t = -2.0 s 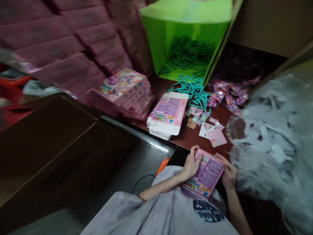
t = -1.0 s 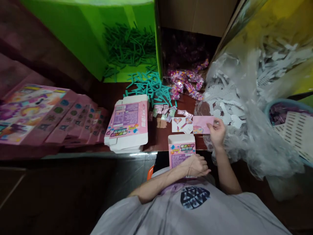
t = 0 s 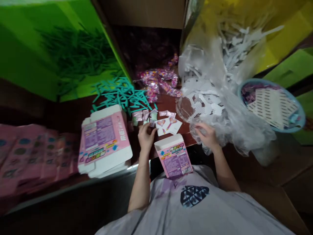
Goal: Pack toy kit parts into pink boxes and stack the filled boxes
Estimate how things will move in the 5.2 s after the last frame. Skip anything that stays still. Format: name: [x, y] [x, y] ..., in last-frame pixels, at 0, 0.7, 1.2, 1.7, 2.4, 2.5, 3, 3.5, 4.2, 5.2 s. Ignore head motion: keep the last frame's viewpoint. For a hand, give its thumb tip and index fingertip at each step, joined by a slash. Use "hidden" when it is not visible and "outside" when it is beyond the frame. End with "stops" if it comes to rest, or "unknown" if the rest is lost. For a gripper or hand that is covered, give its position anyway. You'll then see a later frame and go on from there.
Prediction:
white picture card: [173, 126] [173, 122] [170, 124] [174, 121] [170, 144] [171, 142] hidden hidden hidden hidden
bag of colorful beads: hidden hidden hidden hidden hidden hidden hidden [169, 89] [159, 110] [168, 128]
white plastic pegboard paddle: hidden hidden hidden hidden hidden hidden hidden hidden [180, 123] [191, 131]
small clear packet: [153, 116] [150, 120] [149, 121] [146, 140] hidden hidden hidden hidden hidden hidden
left hand: [156, 127]/[152, 123] [150, 125]/[146, 122] [147, 125]/[152, 128] [142, 140]/[148, 143] [161, 150]/[163, 148] [159, 147]/[163, 144] [151, 118]/[153, 116] unknown
right hand: [197, 130]/[196, 127] [176, 120]/[176, 119] [173, 122]/[170, 116] [180, 113]/[181, 110] [171, 136]/[171, 137] [170, 136]/[170, 137] [195, 112]/[189, 111] [177, 92]/[175, 90] [170, 118]/[172, 120] [188, 131]/[189, 126]

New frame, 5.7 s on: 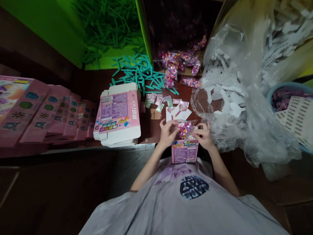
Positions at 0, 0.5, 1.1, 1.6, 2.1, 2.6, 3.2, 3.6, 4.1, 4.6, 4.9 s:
pink toy kit box: [185, 150] [182, 151] [175, 157] [174, 159] [175, 165] [111, 133] outside stops
pink toy kit box: [118, 111] [118, 111] [118, 111] [118, 111] [118, 111] [118, 111] [118, 111] [119, 116] [123, 128] [172, 149] [175, 153]
bag of colorful beads: [185, 128] [180, 136] hidden hidden hidden hidden hidden hidden hidden hidden hidden
right hand: [193, 134]/[193, 135] [197, 131]/[196, 125] [183, 133]/[181, 128] [178, 136]/[179, 131] [182, 149]/[180, 144] [189, 131]/[183, 122] [138, 126]/[145, 130] [136, 126]/[139, 122] [142, 140]/[151, 139] [179, 139]/[176, 132] [185, 125]/[183, 124]

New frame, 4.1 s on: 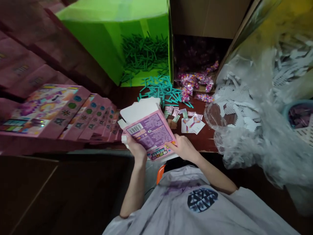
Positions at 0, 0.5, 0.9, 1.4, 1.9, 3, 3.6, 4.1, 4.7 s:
pink toy kit box: [149, 133] [189, 157] [191, 161] [191, 164] [192, 168] [191, 159] [195, 159] stops
white picture card: [196, 125] [196, 125] [196, 125] [196, 125] [196, 125] [197, 123] [198, 113] [195, 116] [198, 141]
left hand: [123, 134]/[133, 126] [177, 141]/[170, 128] [181, 134]/[183, 132] [183, 137]/[183, 141] [183, 153]/[184, 151] [214, 181]/[211, 177] [182, 130]/[185, 133] [189, 121]/[185, 110] [178, 113]/[178, 110]
right hand: [164, 145]/[171, 144] [195, 147]/[192, 141] [201, 134]/[199, 134] [196, 136]/[197, 142] [194, 139]/[193, 144] [198, 117]/[199, 117] [205, 111]/[205, 111] [201, 113]/[200, 114] [200, 141]/[198, 141]

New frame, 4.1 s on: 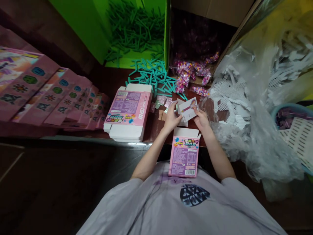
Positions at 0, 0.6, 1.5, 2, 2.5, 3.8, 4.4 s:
white picture card: [188, 110] [189, 134] hidden hidden hidden hidden hidden
bag of colorful beads: [200, 91] [200, 91] [200, 91] [200, 91] [198, 89] [181, 130] [180, 124]
white plastic pegboard paddle: hidden hidden [218, 100] [217, 99] [190, 84] [188, 117] [199, 129]
teal plastic stick: hidden hidden hidden [163, 93] [175, 122] hidden hidden
left hand: [181, 115]/[179, 103] [171, 105]/[171, 101] [165, 96]/[166, 95] [167, 96]/[167, 95] [177, 122]/[178, 125] [176, 126]/[174, 123] [172, 121]/[167, 121]
right hand: [195, 107]/[194, 108] [190, 136]/[189, 135] [216, 109]/[219, 105] [220, 106]/[219, 111] [201, 91]/[197, 90] [187, 124]/[191, 121] [197, 128]/[197, 123]

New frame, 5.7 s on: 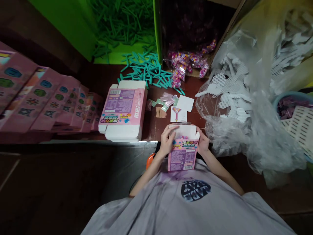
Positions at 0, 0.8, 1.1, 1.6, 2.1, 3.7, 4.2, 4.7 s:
pink toy kit box: [183, 151] [181, 153] [181, 153] [180, 155] [180, 153] [174, 151] outside outside
left hand: [175, 132]/[179, 127] [168, 132]/[175, 134] [172, 133]/[171, 120] [173, 139]/[176, 138] [180, 136]/[176, 134] [160, 165]/[165, 146] outside outside
right hand: [200, 129]/[191, 125] [191, 131]/[187, 127] [191, 133]/[186, 127] [186, 135]/[185, 132] [181, 132]/[184, 134] [179, 154]/[177, 143] [142, 119]/[145, 122] [134, 121]/[140, 125]

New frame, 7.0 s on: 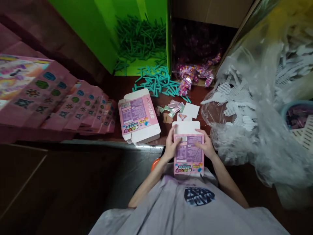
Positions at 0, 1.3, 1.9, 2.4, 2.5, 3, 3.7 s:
pink toy kit box: [189, 151] [190, 160] [194, 151] [186, 151] [188, 152] [194, 154] [194, 154]
white picture card: [191, 110] [191, 110] [191, 110] [199, 104] [203, 103] [192, 132] hidden
white plastic pegboard paddle: [217, 98] [217, 98] [217, 98] [217, 98] [217, 98] [217, 98] [206, 94]
right hand: [195, 139]/[196, 133] [198, 151]/[194, 144] [193, 119]/[195, 108] [207, 107]/[204, 109] [207, 110]/[205, 110] [202, 127]/[201, 128] [196, 96]/[195, 94]

